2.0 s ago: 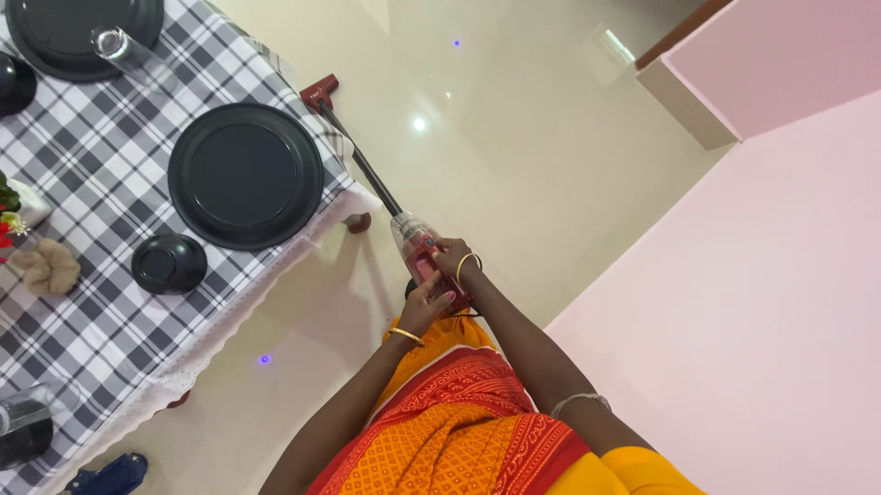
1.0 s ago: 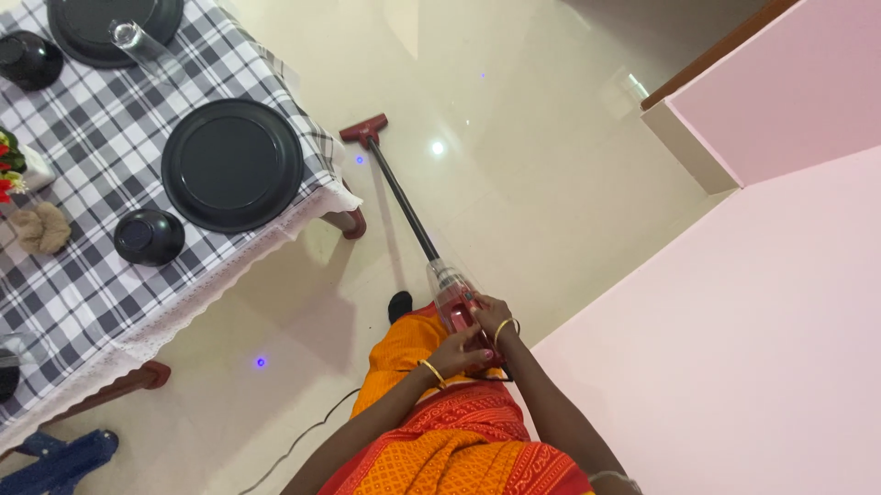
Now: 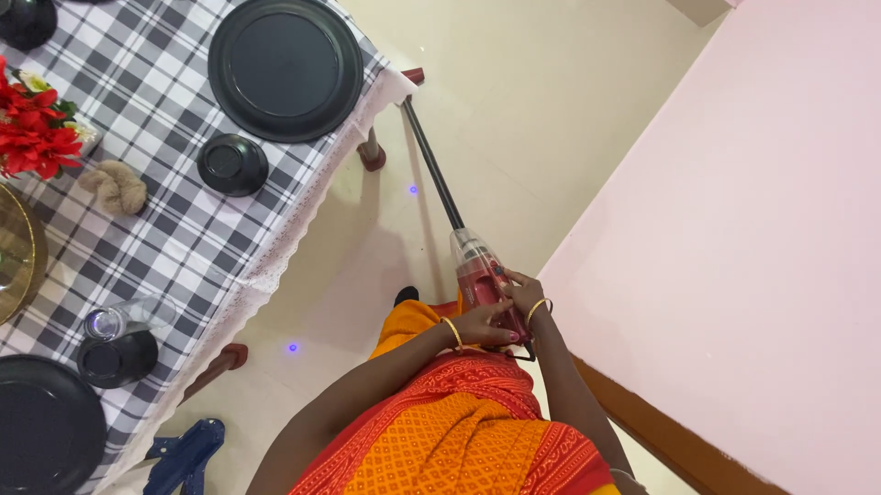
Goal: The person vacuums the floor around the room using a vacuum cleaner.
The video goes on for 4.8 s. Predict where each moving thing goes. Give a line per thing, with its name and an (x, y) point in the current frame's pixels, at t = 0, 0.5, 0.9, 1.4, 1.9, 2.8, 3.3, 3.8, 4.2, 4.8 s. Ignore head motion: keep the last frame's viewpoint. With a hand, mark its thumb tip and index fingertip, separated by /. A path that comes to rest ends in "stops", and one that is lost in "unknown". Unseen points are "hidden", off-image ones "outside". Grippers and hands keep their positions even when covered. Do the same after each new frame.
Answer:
red corded stick vacuum cleaner: (464, 239) (475, 317) (486, 373) (475, 407) (405, 405) (472, 341) (537, 289) (568, 242) (591, 197) (631, 140)
left hand: (513, 335)/(519, 300) (508, 431)/(521, 405) outside/(512, 481) outside outside/(365, 481) (438, 424)/(450, 390) (526, 369)/(526, 337) (563, 311)/(560, 283) (587, 262)/(585, 238) (638, 192)/(627, 178)
right hand: (503, 284)/(502, 269) (508, 377)/(509, 359) (500, 437)/(505, 419) (474, 467)/(483, 449) (385, 448)/(401, 433) (458, 367)/(469, 358) (521, 312)/(529, 303) (550, 269)/(558, 263) (570, 231)/(577, 227) (604, 183)/(611, 180)

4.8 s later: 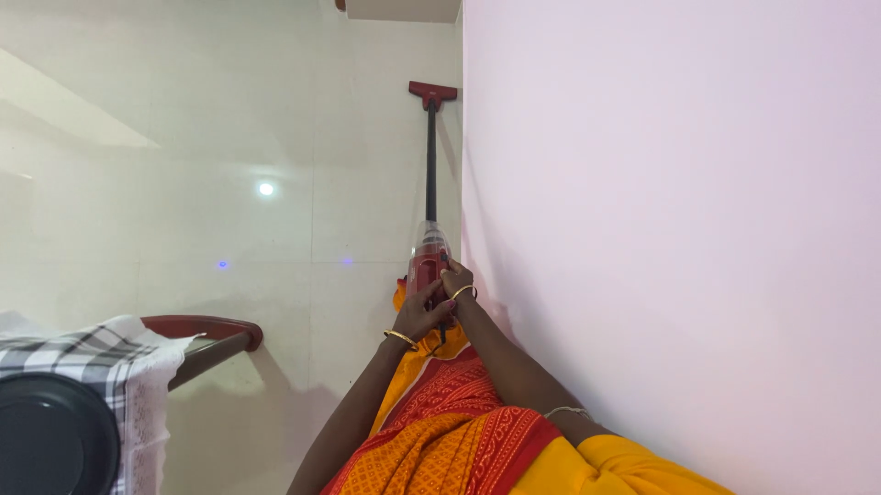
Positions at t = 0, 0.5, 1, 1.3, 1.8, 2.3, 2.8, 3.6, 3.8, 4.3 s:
red corded stick vacuum cleaner: (431, 230) (435, 160) (422, 135) (400, 175) (352, 298) (334, 261) (326, 150) (313, 195) (307, 245) (304, 319)
left hand: (452, 304)/(442, 280) (461, 217)/(450, 203) (447, 189)/(435, 176) (418, 246)/(405, 229) (345, 415)/(329, 387) (338, 359)/(322, 329) (343, 218)/(326, 200) (312, 273)/(301, 255) (301, 338)/(292, 317) (312, 434)/(301, 407)
right hand: (441, 266)/(449, 254) (448, 196)/(450, 186) (436, 172)/(436, 163) (415, 222)/(420, 208) (352, 371)/(349, 375) (342, 300)/(342, 307) (342, 182)/(343, 196) (328, 235)/(329, 245) (321, 289)/(322, 297) (326, 353)/(333, 369)

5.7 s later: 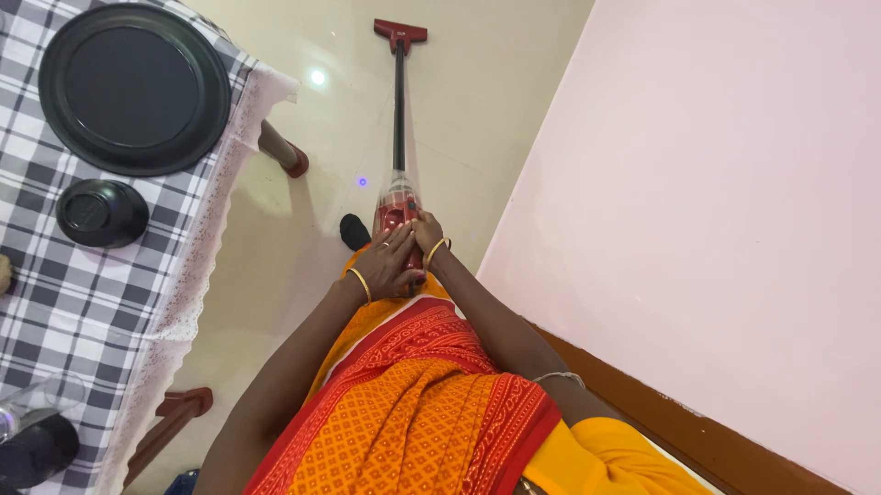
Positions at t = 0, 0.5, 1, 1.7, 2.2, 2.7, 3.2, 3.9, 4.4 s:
red corded stick vacuum cleaner: (399, 180) (370, 211) (365, 205) (347, 97) (343, 18) outside outside outside outside
left hand: (424, 275)/(412, 228) (401, 319)/(386, 273) (405, 305)/(387, 259) (382, 187)/(363, 147) (382, 101)/(362, 68) outside outside outside outside
right hand: (413, 218)/(410, 212) (391, 260)/(383, 245) (391, 240)/(381, 245) (369, 137)/(360, 145) (365, 58)/(358, 66) outside outside outside outside

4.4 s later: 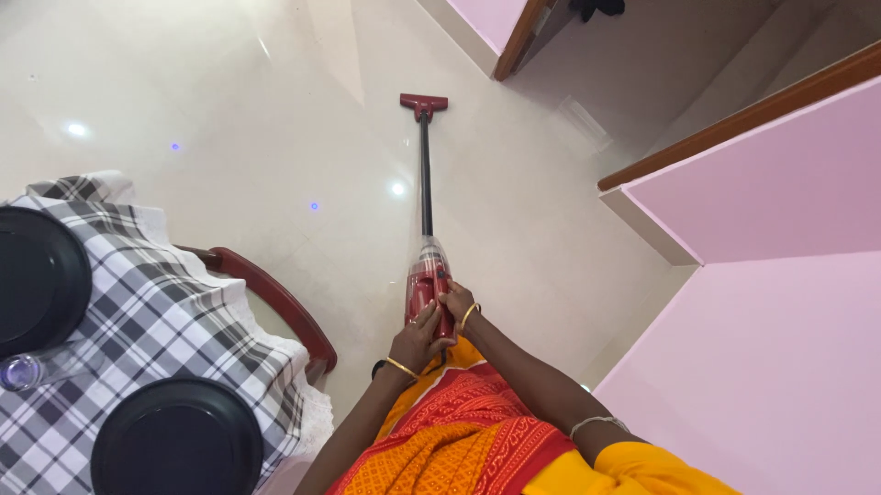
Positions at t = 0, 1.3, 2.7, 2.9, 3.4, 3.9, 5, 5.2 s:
red corded stick vacuum cleaner: (428, 246) (438, 170) (382, 276) (349, 267) (305, 248) (344, 302) (249, 173) (272, 180)
left hand: (454, 345)/(438, 306) (491, 256)/(469, 224) (466, 367)/(432, 343) (432, 340)/(398, 320) (390, 292)/(354, 273) (440, 370)/(403, 351) (333, 180)/(311, 172) (363, 191)/(335, 182)
right hand: (441, 295)/(448, 280) (466, 222)/(467, 212) (432, 324)/(427, 304) (397, 301)/(389, 286) (351, 262)/(340, 258) (398, 326)/(388, 306) (299, 166)/(290, 168) (329, 176)/(316, 171)

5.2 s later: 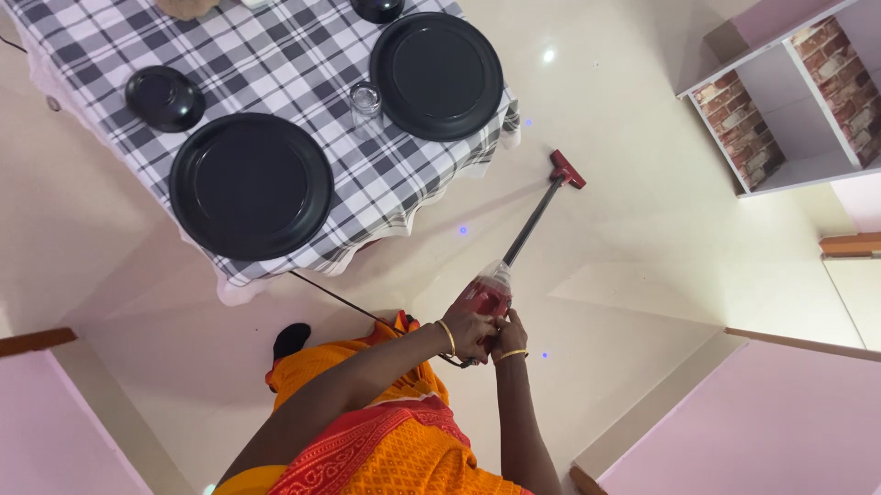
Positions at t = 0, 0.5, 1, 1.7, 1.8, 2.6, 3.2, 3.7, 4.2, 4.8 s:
red corded stick vacuum cleaner: (501, 269) (489, 293) (513, 283) (508, 282) (506, 284) (544, 276) (591, 235) (605, 211) (571, 253) (493, 330)
left hand: (482, 363)/(494, 334) (463, 399)/(477, 369) (395, 329)/(379, 329) (483, 373)/(498, 324) (486, 373)/(503, 328) (513, 355)/(530, 317) (562, 306)/(573, 273) (573, 278)/(583, 250) (529, 333)/(547, 300) (440, 421)/(463, 384)
right hand: (499, 317)/(504, 303) (478, 352)/(490, 336) (511, 333)/(521, 324) (496, 316)/(503, 307) (499, 319)/(506, 311) (527, 310)/(530, 303) (573, 267)/(577, 261) (577, 249)/(584, 245) (538, 299)/(548, 290) (463, 369)/(475, 358)

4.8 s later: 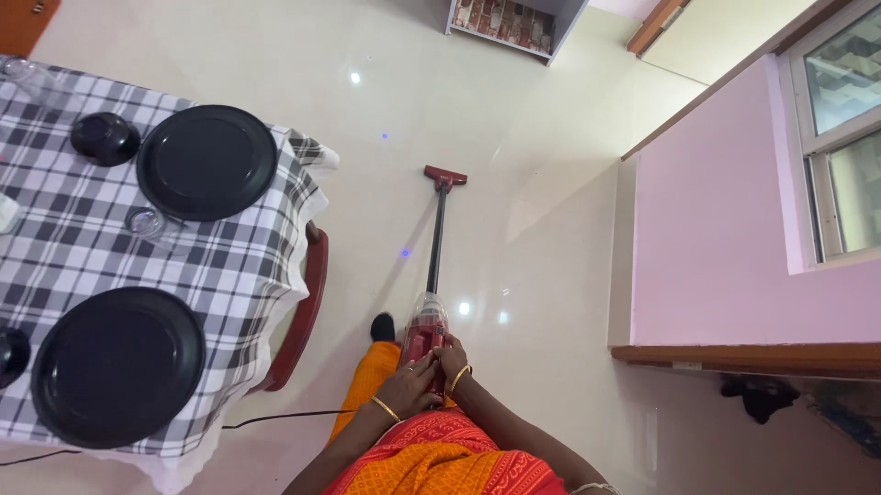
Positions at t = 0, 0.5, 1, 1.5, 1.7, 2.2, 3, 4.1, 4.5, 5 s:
red corded stick vacuum cleaner: (429, 300) (394, 371) (344, 453) (415, 375) (454, 334) (511, 267) (424, 387) (427, 399) (485, 362) (437, 417)
left hand: (441, 401)/(437, 358) outside/(390, 444) outside (395, 491)/(406, 438) (434, 428)/(444, 387) (501, 335)/(500, 307) outside/(383, 461) outside/(387, 464) (451, 444)/(465, 407) outside/(405, 477)
right hand: (435, 348)/(442, 333) (394, 414)/(401, 398) outside/(333, 490) (413, 412)/(413, 405) (450, 364)/(447, 359) (506, 293)/(500, 288) (398, 433)/(409, 425) (415, 433)/(404, 429) (489, 390)/(468, 378) (431, 458)/(415, 443)

